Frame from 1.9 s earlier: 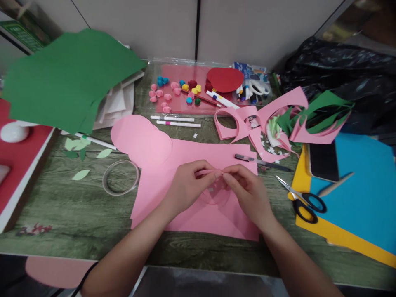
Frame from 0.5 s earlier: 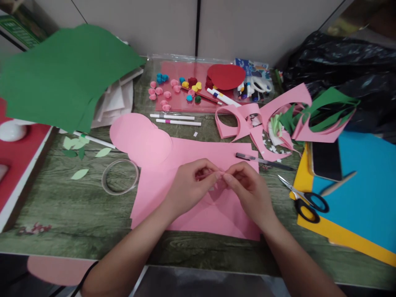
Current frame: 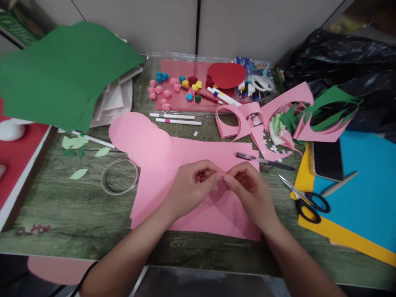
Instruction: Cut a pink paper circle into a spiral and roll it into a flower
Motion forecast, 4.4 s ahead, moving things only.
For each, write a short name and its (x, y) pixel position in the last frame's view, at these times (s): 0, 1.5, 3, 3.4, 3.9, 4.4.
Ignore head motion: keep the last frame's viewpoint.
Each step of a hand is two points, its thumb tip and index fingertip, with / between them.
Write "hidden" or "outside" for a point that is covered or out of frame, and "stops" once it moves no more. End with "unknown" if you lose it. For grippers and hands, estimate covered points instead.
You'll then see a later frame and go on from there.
pink paper spiral: (217, 188) (216, 189) (216, 194) (216, 196) (218, 199) (221, 201)
left hand: (223, 176)/(225, 178) (221, 181)/(229, 180) (223, 185)/(232, 187) (226, 187)/(232, 185) (225, 189)/(232, 188) (234, 198)/(235, 192)
right hand: (225, 177)/(228, 180) (226, 178)/(226, 175) (220, 186)/(236, 187) (220, 186)/(235, 185) (220, 187)/(235, 185) (224, 187)/(234, 182)

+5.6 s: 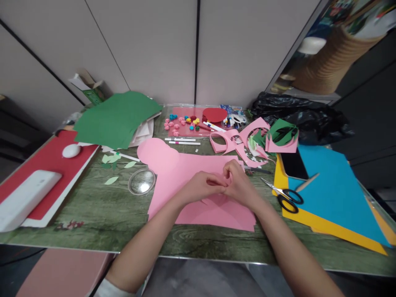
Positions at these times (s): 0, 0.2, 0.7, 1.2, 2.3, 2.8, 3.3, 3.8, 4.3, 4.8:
pink paper spiral: (219, 192) (219, 193) (223, 193) (224, 192) (213, 183) (217, 183) (216, 186) stops
left hand: (226, 189)/(229, 188) (227, 190)/(229, 190) (229, 193)/(232, 193) (228, 192)/(235, 188) (219, 174)/(218, 163) (219, 173)/(217, 161) (220, 174)/(218, 163) (226, 182)/(225, 170) (223, 177)/(219, 165) (226, 183)/(223, 168)
right hand: (220, 184)/(227, 178) (220, 184)/(226, 179) (224, 182)/(225, 180) (222, 182)/(224, 179) (222, 175)/(219, 166) (221, 173)/(216, 168) (221, 173)/(220, 173) (219, 179)/(223, 182) (220, 176)/(217, 173) (219, 176)/(219, 176)

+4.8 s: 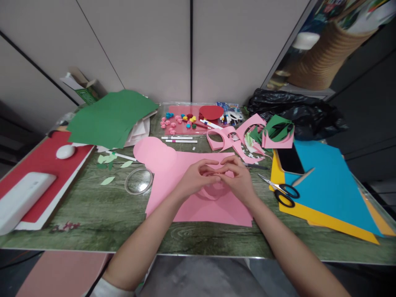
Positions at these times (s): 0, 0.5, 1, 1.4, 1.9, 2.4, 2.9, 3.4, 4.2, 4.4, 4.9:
left hand: (223, 179)/(219, 164) (224, 180)/(223, 167) (223, 181)/(223, 166) (218, 176)/(217, 162) (221, 177)/(219, 163) (222, 181)/(222, 168) (215, 172)/(214, 160) (217, 172)/(214, 160) (216, 173)/(215, 162) (215, 173)/(214, 161) (219, 174)/(217, 162)
right hand: (216, 172)/(215, 172) (214, 176)/(223, 178) (215, 177)/(222, 180) (216, 174)/(215, 174) (216, 173)/(214, 173) (215, 176)/(223, 179) (218, 173)/(213, 171) (217, 171)/(211, 169) (217, 173)/(216, 173) (218, 173)/(214, 171) (216, 173)/(212, 171)

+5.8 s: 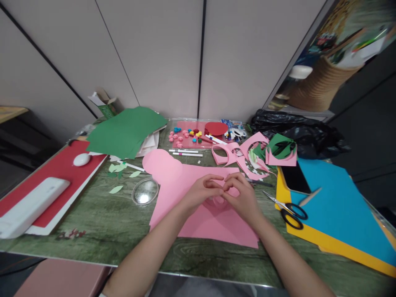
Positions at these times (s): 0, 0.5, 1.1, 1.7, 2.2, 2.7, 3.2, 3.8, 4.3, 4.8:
right hand: (221, 190)/(225, 192) (222, 188)/(220, 187) (222, 187)/(218, 186) (222, 190)/(227, 194) (223, 187)/(217, 184) (225, 186)/(222, 186) (222, 190)/(226, 193) (223, 188)/(215, 184) (224, 187)/(220, 187) (224, 191)/(228, 194)

